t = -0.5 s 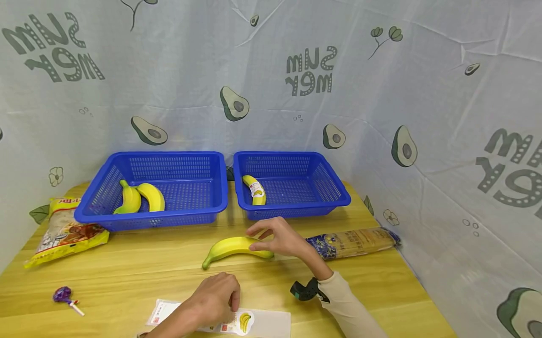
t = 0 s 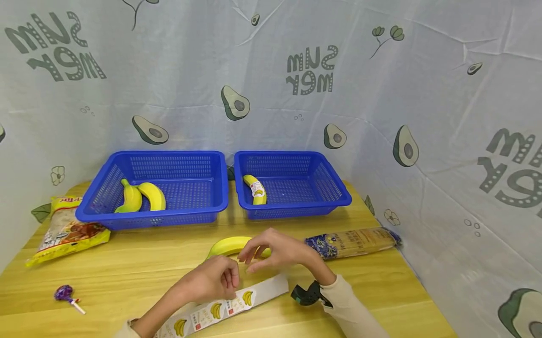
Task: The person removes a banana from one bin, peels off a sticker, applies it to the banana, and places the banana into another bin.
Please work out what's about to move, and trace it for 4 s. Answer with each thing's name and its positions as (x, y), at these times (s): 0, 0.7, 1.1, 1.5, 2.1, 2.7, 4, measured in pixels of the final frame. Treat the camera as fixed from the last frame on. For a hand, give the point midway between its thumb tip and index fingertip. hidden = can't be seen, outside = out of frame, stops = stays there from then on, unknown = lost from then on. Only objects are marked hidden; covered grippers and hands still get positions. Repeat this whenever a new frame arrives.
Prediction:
white sticker backing strip: (222, 309) (232, 272) (230, 275) (230, 277) (234, 274) (231, 273) (229, 293)
white banana-print sticker: (241, 301) (245, 267) (246, 269) (247, 270) (249, 271) (247, 267) (243, 251)
white banana-print sticker: (209, 315) (216, 278) (219, 279) (220, 281) (219, 278) (217, 277) (213, 293)
left hand: (243, 296) (241, 272) (243, 269) (245, 268) (244, 267) (239, 268) (241, 247)
right hand: (252, 265) (255, 259) (246, 266) (247, 268) (254, 268) (262, 262) (257, 245)

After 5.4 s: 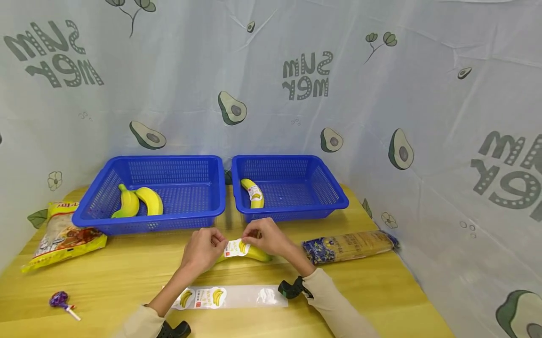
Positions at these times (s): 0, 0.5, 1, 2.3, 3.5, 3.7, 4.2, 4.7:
yellow banana with green tips: (238, 249) (238, 249) (238, 249) (240, 250) (249, 254) (253, 254) (279, 245) (288, 226)
white banana-print sticker: (237, 248) (237, 249) (236, 250) (236, 251) (246, 253) (251, 252) (278, 245) (288, 224)
left hand: (235, 245) (234, 245) (239, 248) (232, 253) (242, 256) (243, 252) (246, 238) (256, 225)
right hand: (252, 241) (250, 243) (248, 248) (251, 253) (255, 252) (261, 251) (285, 246) (293, 223)

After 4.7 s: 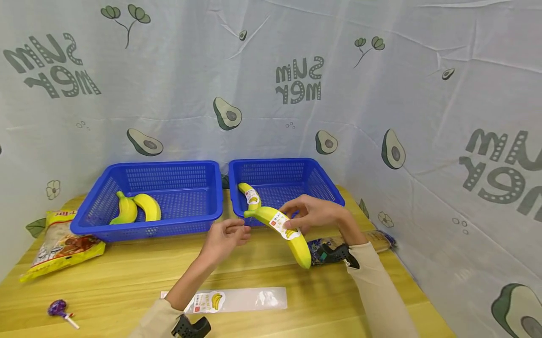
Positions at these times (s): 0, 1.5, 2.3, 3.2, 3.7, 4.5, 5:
yellow banana with green tips: (285, 227) (267, 182) (264, 189) (264, 194) stops
white banana-print sticker: (285, 225) (267, 180) (264, 188) (264, 194) stops
left hand: (253, 227) (250, 216) (250, 215) (250, 215) (250, 216) (255, 231) (227, 238)
right hand: (289, 224) (275, 175) (274, 184) (273, 189) (274, 188) (273, 181) (255, 178)

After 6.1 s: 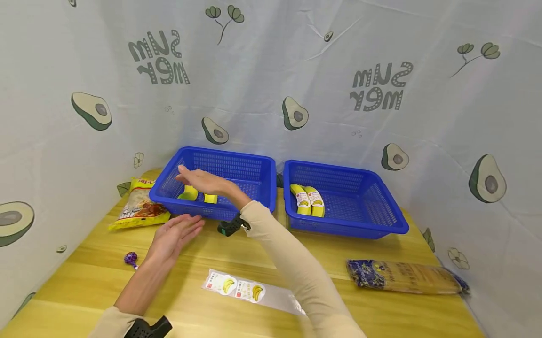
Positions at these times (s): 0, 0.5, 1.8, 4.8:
yellow banana with green tips: (211, 197) (216, 181) (219, 181) (254, 162)
yellow banana with green stem: (190, 192) (208, 195) stops
left hand: (199, 217) (194, 213) (160, 194) unknown
right hand: (186, 177) (223, 175) (240, 178) (280, 166)

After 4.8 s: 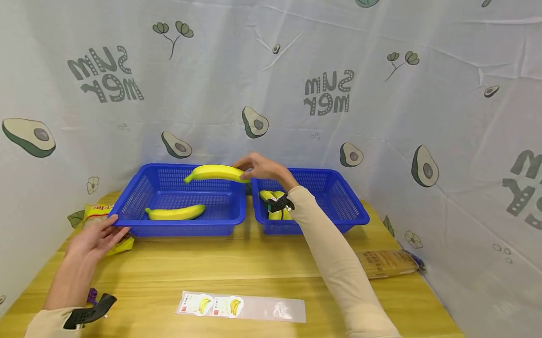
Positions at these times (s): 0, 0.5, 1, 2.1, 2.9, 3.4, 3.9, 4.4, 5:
yellow banana with green tips: (218, 172) (231, 177) (238, 195) (240, 239) (248, 253) stops
right hand: (244, 173) (258, 178) (266, 195) (272, 239) (275, 256) (275, 260) (274, 258) stops

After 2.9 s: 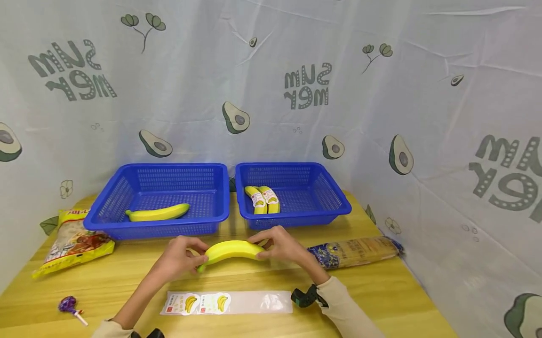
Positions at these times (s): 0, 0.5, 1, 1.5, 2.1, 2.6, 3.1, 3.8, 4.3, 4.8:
white sticker backing strip: (228, 303) (228, 303) (228, 303) (228, 303) (228, 305) (233, 320) (242, 304) (241, 278) (240, 277) (242, 272)
white banana-print sticker: (215, 303) (215, 303) (215, 303) (215, 303) (216, 304) (217, 315) (232, 302) (244, 277) (243, 276) (240, 272)
left hand: (218, 258) (221, 265) (221, 265) (206, 283) (201, 306) (203, 310) (218, 303) (233, 278) (232, 276) (231, 271)
right hand: (261, 251) (261, 255) (260, 253) (261, 252) (260, 249) (261, 246) (253, 256) (242, 277) (248, 274) (261, 266)

